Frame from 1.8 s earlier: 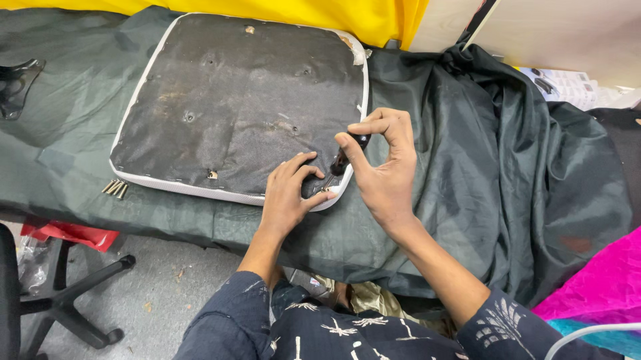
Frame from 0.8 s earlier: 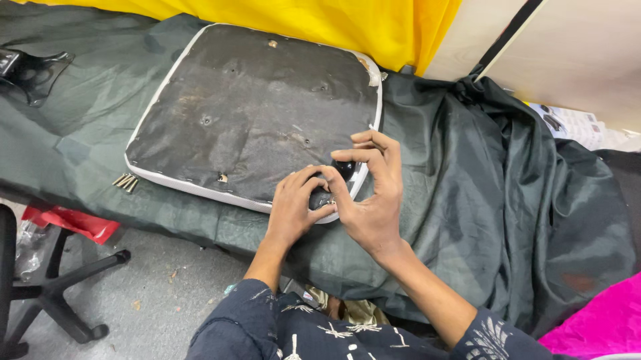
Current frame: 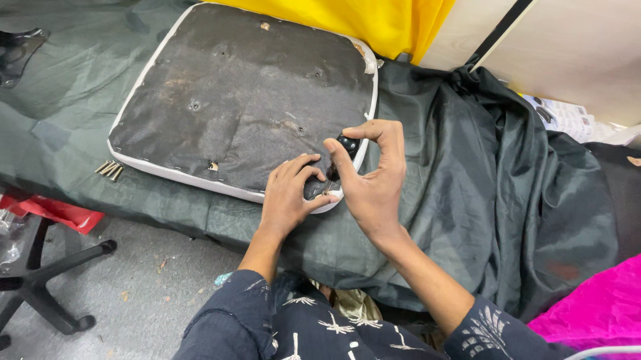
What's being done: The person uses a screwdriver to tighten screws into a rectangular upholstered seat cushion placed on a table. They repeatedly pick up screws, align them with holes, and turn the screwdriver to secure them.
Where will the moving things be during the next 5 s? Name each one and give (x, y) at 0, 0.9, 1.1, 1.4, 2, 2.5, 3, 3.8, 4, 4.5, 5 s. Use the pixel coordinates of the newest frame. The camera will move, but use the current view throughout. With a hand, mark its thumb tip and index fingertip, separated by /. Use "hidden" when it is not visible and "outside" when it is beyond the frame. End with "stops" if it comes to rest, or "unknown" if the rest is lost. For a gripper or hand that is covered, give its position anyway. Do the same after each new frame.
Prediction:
black-handled screwdriver: (335, 170) (339, 165) (338, 165) (323, 161) (327, 172) (320, 179) (325, 178) (334, 176) (338, 168) stops
right hand: (332, 145)/(352, 135) (370, 132)/(373, 122) (355, 133)/(370, 126) (341, 144)/(342, 127) (335, 158)/(339, 144) (324, 171)/(331, 156) (327, 168)/(337, 153) (337, 152)/(351, 141) (357, 142)/(363, 125) (350, 163)/(363, 144) (351, 151)/(361, 137)

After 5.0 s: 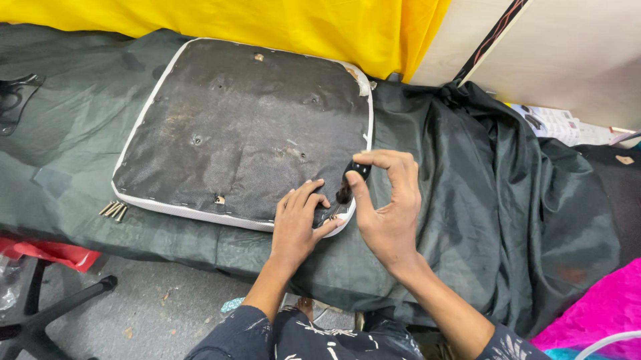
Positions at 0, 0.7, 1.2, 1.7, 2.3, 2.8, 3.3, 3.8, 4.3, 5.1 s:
black-handled screwdriver: (345, 194) (338, 196) (340, 200) (332, 204) (335, 198) stops
left hand: (341, 222)/(324, 205) (338, 224)/(331, 209) (340, 226)/(333, 214) (340, 227)/(333, 218) (340, 225)/(328, 219) (341, 223)/(323, 218) stops
right hand: (355, 174)/(364, 161) (346, 183)/(353, 165) (346, 181)/(357, 158) (333, 184)/(343, 166) (344, 183)/(351, 168) (346, 183)/(359, 166) (338, 180)/(354, 163) (339, 178)/(358, 160) (347, 182)/(357, 165) (333, 178)/(346, 160)

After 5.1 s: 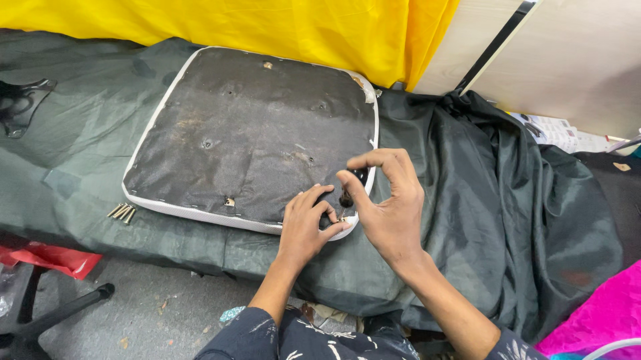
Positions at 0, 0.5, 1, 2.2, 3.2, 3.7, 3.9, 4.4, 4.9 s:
black-handled screwdriver: (348, 198) (342, 194) (347, 194) (349, 195) (355, 197) (356, 199) (358, 198) (361, 199) (366, 195)
right hand: (344, 175)/(357, 158) (346, 172)/(351, 153) (355, 173)/(356, 157) (354, 172)/(359, 156) (352, 179)/(366, 163) (361, 181)/(377, 162) (364, 182)/(373, 163) (360, 177)/(372, 161) (368, 172)/(379, 155)

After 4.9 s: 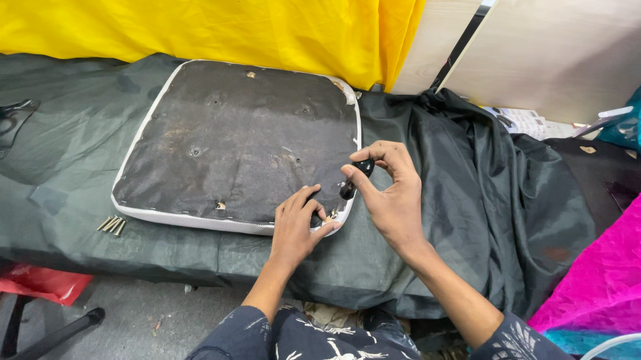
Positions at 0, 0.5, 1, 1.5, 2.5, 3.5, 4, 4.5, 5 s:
black-handled screwdriver: (348, 190) (342, 189) (341, 189) (345, 185) (397, 172) (284, 185) (235, 169) (237, 161) (239, 160)
single brass screw: (333, 215) (330, 217) (334, 216) (335, 213) (297, 175) (189, 189) (117, 195) (115, 202) (121, 206)
left hand: (337, 226)/(319, 220) (337, 225)/(318, 220) (334, 226)/(331, 210) (336, 222)/(333, 211) (295, 182)/(300, 174) (184, 195)/(188, 188) (118, 194)/(118, 193) (116, 204)/(111, 203) (122, 205)/(116, 202)
right hand: (348, 168)/(358, 152) (352, 169)/(356, 148) (350, 168)/(350, 142) (353, 164)/(356, 145) (451, 166)/(456, 160) (309, 187)/(320, 181) (245, 189)/(259, 175) (244, 182)/(258, 170) (246, 181)/(261, 170)

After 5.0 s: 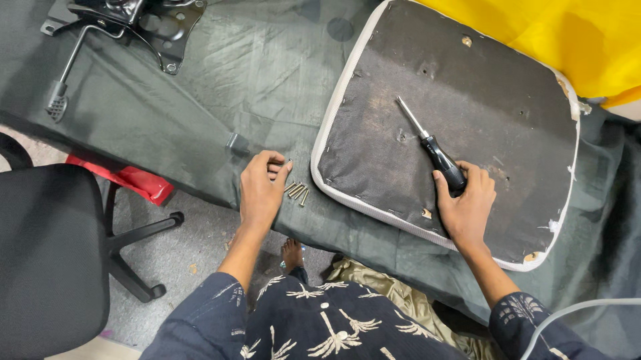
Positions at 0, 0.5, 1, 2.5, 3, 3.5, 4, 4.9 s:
bunch of brass screws: (297, 193) (298, 189) (287, 163) hidden (267, 97) (256, 111) (260, 112) (271, 112)
left hand: (291, 164)/(281, 157) (310, 198)/(295, 168) (296, 174)/(289, 150) (268, 115)/(273, 98) (260, 88)/(242, 89) (261, 147)/(228, 118) (262, 123)/(250, 130) (275, 127)/(258, 121)

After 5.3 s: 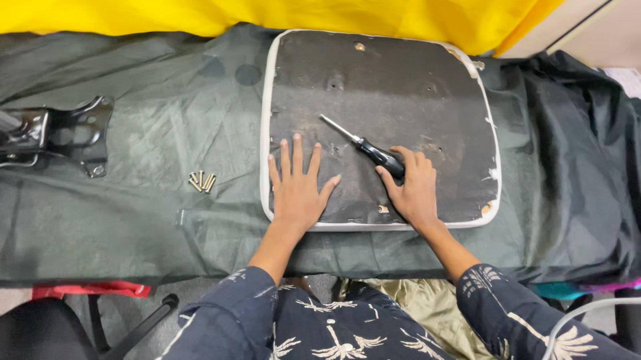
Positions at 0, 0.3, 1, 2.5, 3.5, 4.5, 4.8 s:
black seat cushion with white edging: (379, 130) (379, 132) (374, 138) (349, 135) (337, 140) (373, 146) (389, 146)
black-handled screwdriver: (364, 146) (364, 143) (448, 125) (497, 148) stops
left hand: (333, 174)/(312, 141) (333, 169)/(310, 139) (319, 137)/(291, 115) (338, 163)/(301, 149) (333, 193)/(310, 226) (307, 178)/(306, 166) (311, 136)/(315, 131)
right hand: (378, 170)/(392, 150) (383, 171)/(395, 152) (460, 153)/(475, 138) (442, 100)/(469, 79) (413, 72)/(427, 45) (511, 125)/(486, 125) (523, 192)/(506, 176)

